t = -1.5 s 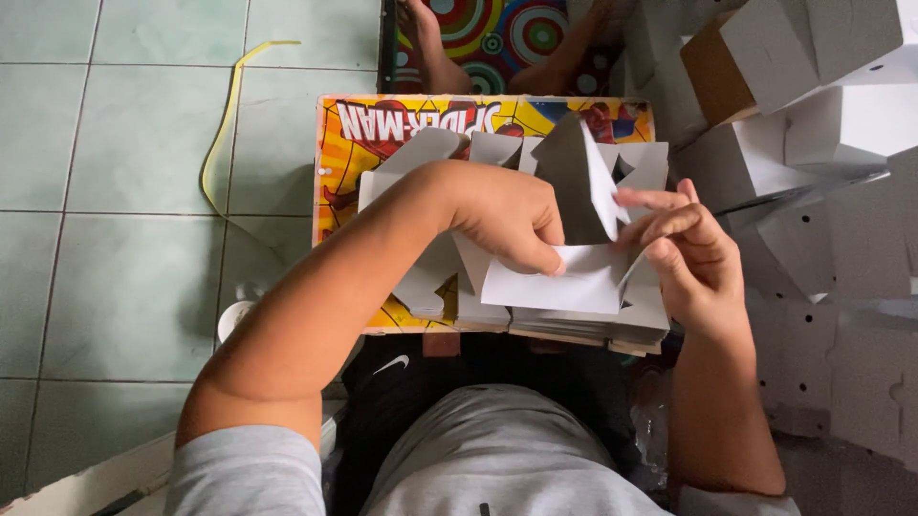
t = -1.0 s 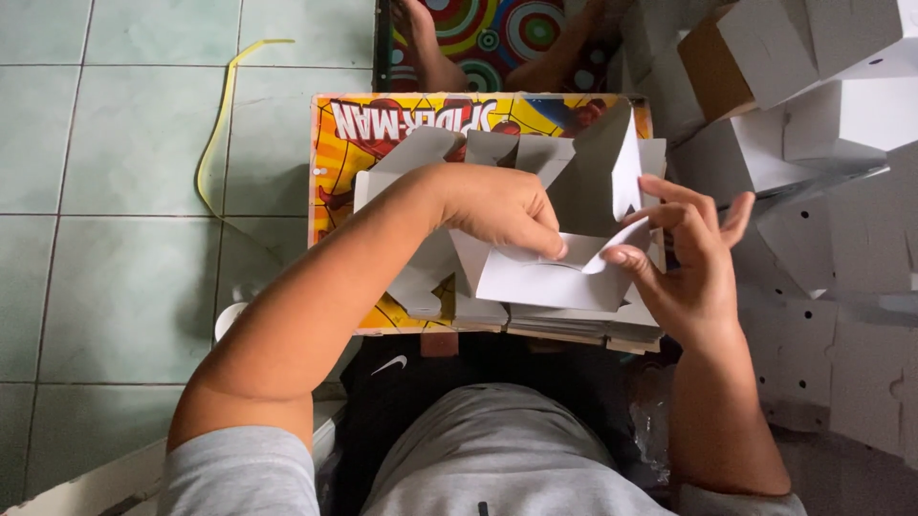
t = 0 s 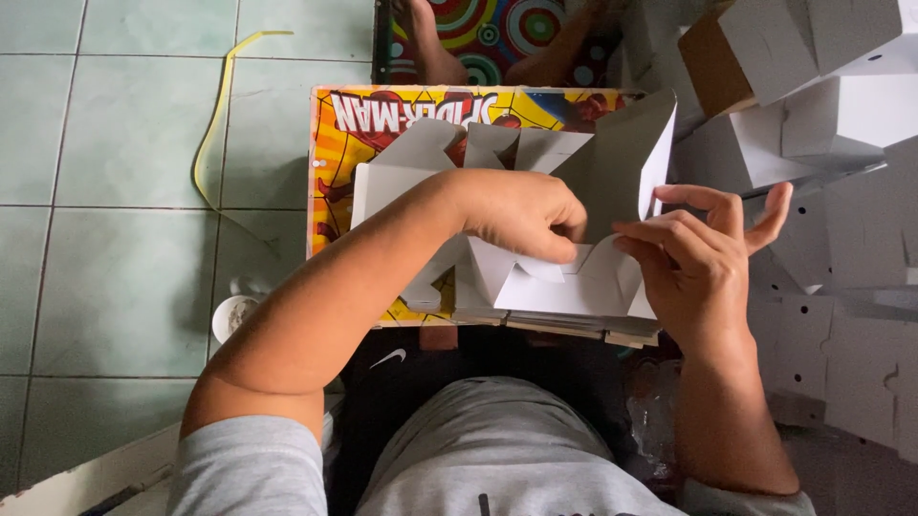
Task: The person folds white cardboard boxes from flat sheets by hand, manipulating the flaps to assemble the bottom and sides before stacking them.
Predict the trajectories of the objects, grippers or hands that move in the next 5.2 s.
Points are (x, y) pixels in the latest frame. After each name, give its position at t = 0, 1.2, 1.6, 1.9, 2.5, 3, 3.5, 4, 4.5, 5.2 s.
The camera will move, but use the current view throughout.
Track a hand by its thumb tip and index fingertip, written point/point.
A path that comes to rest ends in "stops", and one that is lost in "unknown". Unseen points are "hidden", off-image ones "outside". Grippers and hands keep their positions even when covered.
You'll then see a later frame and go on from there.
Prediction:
white cardboard box: (581, 247) (592, 242) (593, 255) (593, 257) (600, 262) (622, 239) (566, 209) (564, 211) (552, 212) (552, 212)
left hand: (564, 252)/(552, 263) (564, 235)/(568, 169) (553, 261)/(531, 247) (568, 270)/(547, 262) (576, 266)/(567, 262) (546, 222)/(504, 160) (450, 221)/(547, 204) (465, 220)/(548, 201) (480, 218)/(549, 216) (490, 219)/(554, 214)
right hand: (618, 226)/(618, 236) (612, 256)/(619, 253) (603, 262)/(621, 270) (599, 267)/(619, 278) (622, 262)/(632, 278) (685, 250)/(703, 268) (643, 328)/(632, 316) (623, 287)/(644, 210) (588, 257)/(608, 236) (600, 277)/(618, 248)

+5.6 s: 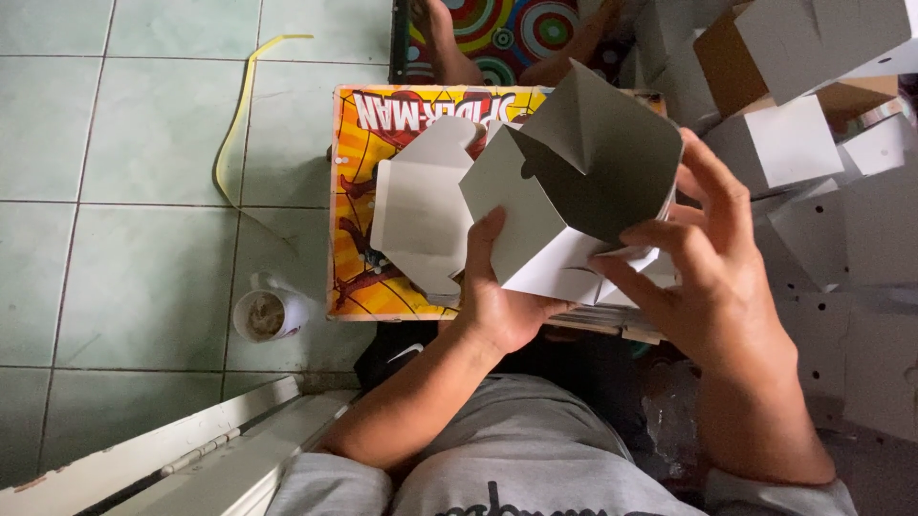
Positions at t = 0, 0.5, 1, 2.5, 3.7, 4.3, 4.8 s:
white cardboard box: (562, 204) (546, 212) (568, 213) (579, 235) (569, 226) (569, 221) (577, 221)
left hand: (497, 214)/(550, 209) (492, 215)/(550, 208) (574, 309)/(481, 168) (580, 321)/(514, 234) (566, 302)/(513, 172) (562, 311)/(526, 175) (578, 326)/(516, 176)
right hand: (606, 256)/(631, 231) (591, 275)/(626, 218) (706, 250)/(705, 187) (633, 275)/(650, 178) (592, 276)/(646, 159) (573, 283)/(647, 166) (561, 302)/(635, 169)

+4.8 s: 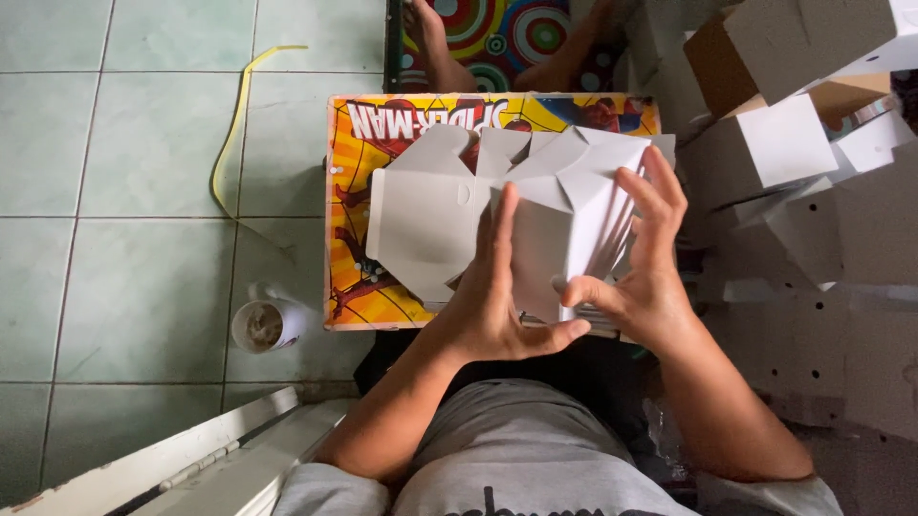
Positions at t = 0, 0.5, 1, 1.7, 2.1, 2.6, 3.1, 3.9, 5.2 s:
white cardboard box: (571, 222) (588, 211) (776, 163) (802, 134) (806, 132) (810, 124) (802, 150) stops
white cardboard box: (452, 218) (452, 218) (452, 218) (452, 218) (452, 218) (452, 218) (452, 218) (452, 218) (547, 231)
left hand: (575, 326)/(509, 180) (518, 251)/(480, 178) (533, 249)/(528, 198) (539, 259)/(540, 217) (568, 322)/(571, 276) (564, 318)/(563, 279) (569, 321)/(566, 279) (554, 320)/(546, 290) (556, 271)/(534, 270)
right hand: (558, 303)/(627, 170) (590, 273)/(599, 257) (751, 234)/(799, 175) (772, 165)/(803, 133) (747, 177)/(806, 134) (852, 144)/(876, 113) (900, 83)/outside (708, 277)/(701, 231) (657, 280)/(667, 285)

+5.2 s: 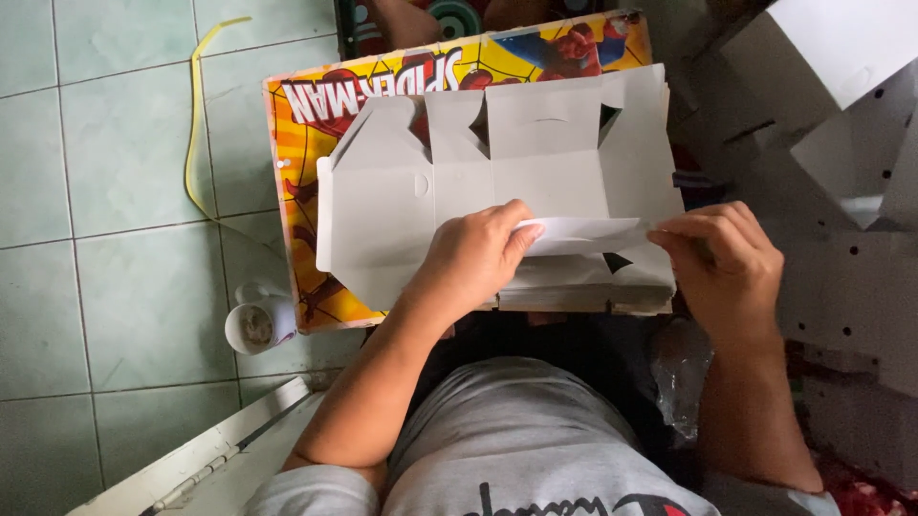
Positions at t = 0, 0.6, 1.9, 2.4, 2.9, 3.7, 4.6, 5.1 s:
white cardboard box: (509, 193) (487, 201) (518, 211) (551, 193) (566, 203) (514, 209) (523, 199) (485, 225)
left hand: (538, 231)/(515, 232) (550, 236)/(524, 245) (532, 239)/(508, 224) (560, 238)/(519, 246) (554, 275)/(535, 262) (513, 304)/(495, 293) (485, 284)/(461, 285) (486, 280)/(469, 277)
right hand: (655, 227)/(666, 232) (634, 224)/(637, 243) (637, 221)/(657, 221) (628, 226)/(636, 235) (626, 245)/(630, 237) (610, 157)/(608, 125) (762, 95)/(762, 80) (747, 109)/(755, 88)

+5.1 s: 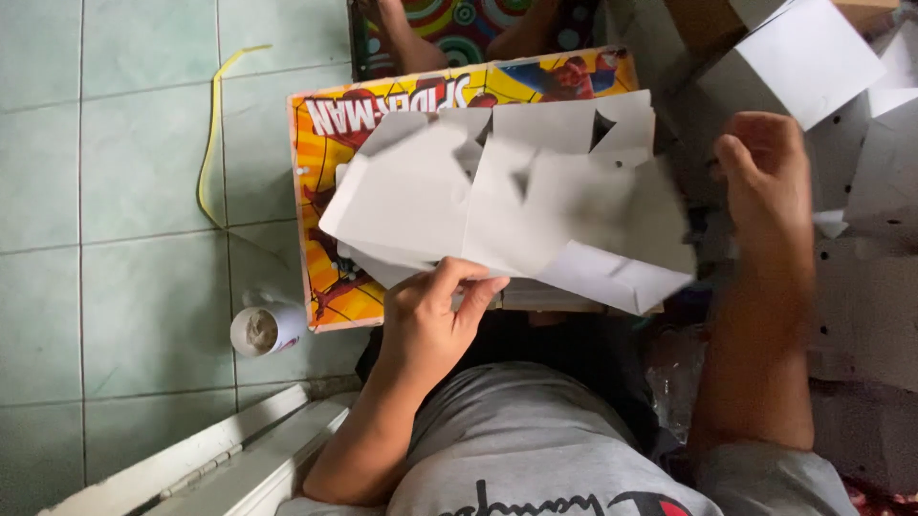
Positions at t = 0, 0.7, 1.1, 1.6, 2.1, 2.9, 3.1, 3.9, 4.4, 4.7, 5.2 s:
white cardboard box: (516, 212) (535, 204) (560, 204) (579, 203) (586, 203) (597, 214) (565, 220) (525, 136) (534, 126) (529, 136) (506, 184)
left hand: (499, 281)/(483, 279) (558, 260)/(517, 270) (534, 265)/(540, 267) (541, 254)/(549, 258) (547, 253)/(570, 251) (540, 303)/(442, 186) (457, 251)/(481, 179) (421, 249)/(553, 230) (387, 200)/(440, 220) (658, 94)/outside (553, 150)/(550, 139)
right hand: (726, 141)/(733, 124) (625, 261)/(608, 245) (608, 273)/(587, 251) (609, 273)/(596, 254) (611, 272)/(603, 253) (606, 289)/(606, 279) (621, 353)/(604, 281) (622, 166)/(614, 101) (579, 151)/(571, 149) (544, 205)/(532, 196) (669, 163)/(661, 141)

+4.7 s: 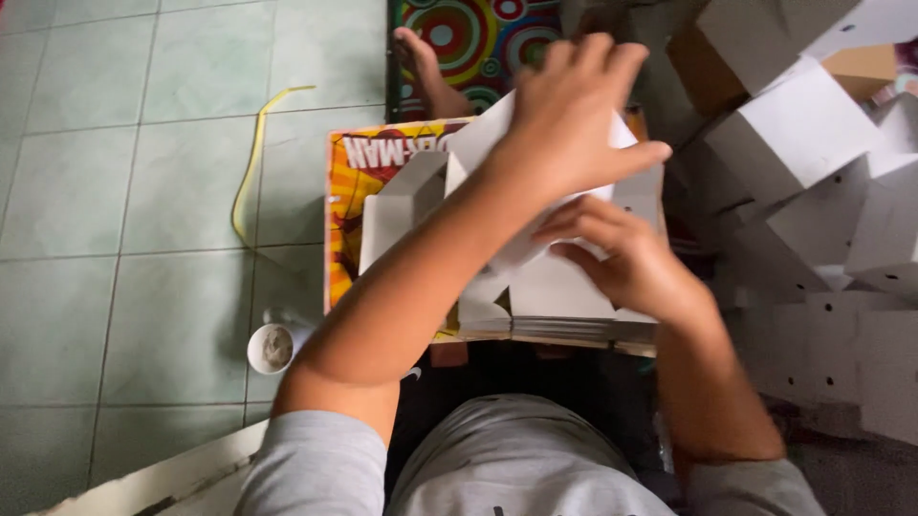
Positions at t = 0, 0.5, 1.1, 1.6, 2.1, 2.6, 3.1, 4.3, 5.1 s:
white cardboard box: (538, 186) (516, 228) (510, 234) (512, 236) (531, 223) (548, 240) (549, 241) (560, 242) (564, 241)
left hand: (656, 155)/(637, 56) (560, 200)/(558, 189) (500, 224)/(497, 227) (498, 224)/(493, 227) (515, 201)/(483, 232) (530, 246)/(515, 256) (538, 242)/(539, 247) (542, 227)/(545, 239) (513, 248)/(498, 242)
right hand: (549, 249)/(538, 241) (667, 216)/(658, 197) (599, 253)/(605, 245) (566, 241)/(572, 220) (610, 200)/(645, 163) (570, 238)/(588, 196) (576, 238)/(590, 196) (568, 264)/(564, 237) (573, 265)/(573, 243)

